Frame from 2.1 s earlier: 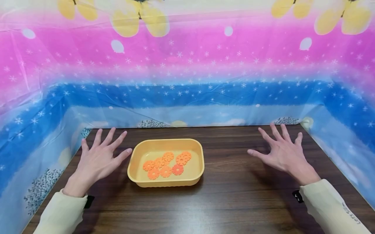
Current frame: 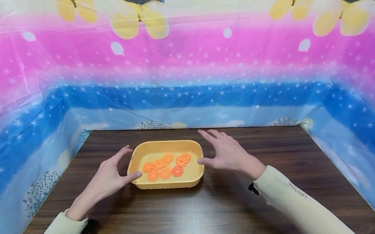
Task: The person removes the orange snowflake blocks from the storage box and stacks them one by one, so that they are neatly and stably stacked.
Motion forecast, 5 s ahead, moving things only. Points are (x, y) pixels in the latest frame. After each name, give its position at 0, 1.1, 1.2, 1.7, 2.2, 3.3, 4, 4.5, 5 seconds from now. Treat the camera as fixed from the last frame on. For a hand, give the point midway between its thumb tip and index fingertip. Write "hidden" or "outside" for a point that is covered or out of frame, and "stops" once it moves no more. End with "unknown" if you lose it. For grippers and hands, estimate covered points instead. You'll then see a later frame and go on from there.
right hand: (193, 144) (172, 161) (171, 163) (173, 168) stops

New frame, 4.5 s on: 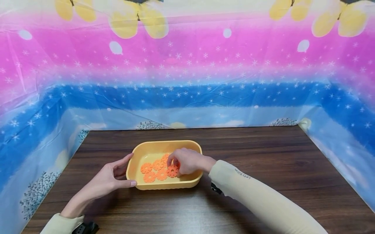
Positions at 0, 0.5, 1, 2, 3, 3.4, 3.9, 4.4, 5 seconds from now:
dark orange snowflake block: (173, 171) (174, 170) (179, 161) (213, 151) (231, 156) stops
right hand: (171, 169) (171, 168) (176, 160) (208, 150) (226, 155) stops

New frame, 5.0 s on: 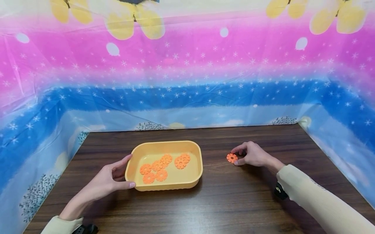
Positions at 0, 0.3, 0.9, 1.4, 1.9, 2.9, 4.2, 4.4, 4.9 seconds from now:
right hand: (227, 156) (227, 156) (219, 150) (198, 149) (179, 155) (160, 170) stops

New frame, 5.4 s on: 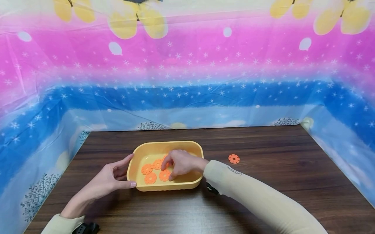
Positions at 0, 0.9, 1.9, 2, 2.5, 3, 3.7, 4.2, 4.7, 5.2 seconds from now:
orange snowflake block: (165, 175) (166, 174) (169, 170) (169, 170) (177, 163) (189, 156) (206, 150) (217, 150) (228, 154) (234, 157)
right hand: (164, 173) (165, 172) (167, 169) (168, 168) (174, 161) (184, 155) (201, 149) (213, 149) (223, 152) (228, 154)

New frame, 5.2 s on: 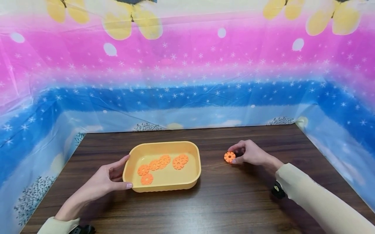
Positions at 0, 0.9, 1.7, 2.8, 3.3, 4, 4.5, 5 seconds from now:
right hand: (224, 154) (225, 157) (225, 157) (225, 156) (225, 156) (225, 156) (212, 154) (192, 156)

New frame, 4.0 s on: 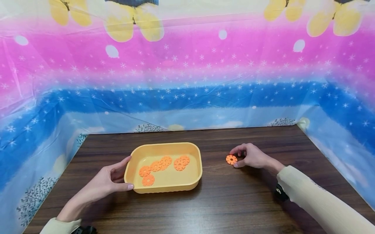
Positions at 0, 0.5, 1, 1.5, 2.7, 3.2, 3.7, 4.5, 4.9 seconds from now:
orange snowflake block: (180, 165) (180, 165) (180, 165) (180, 165) (180, 165) (180, 165) (179, 165) (170, 174) (170, 174)
right hand: (226, 157) (214, 155) (193, 157) (181, 159) (174, 161) (175, 163) (176, 163) (167, 173) (168, 172)

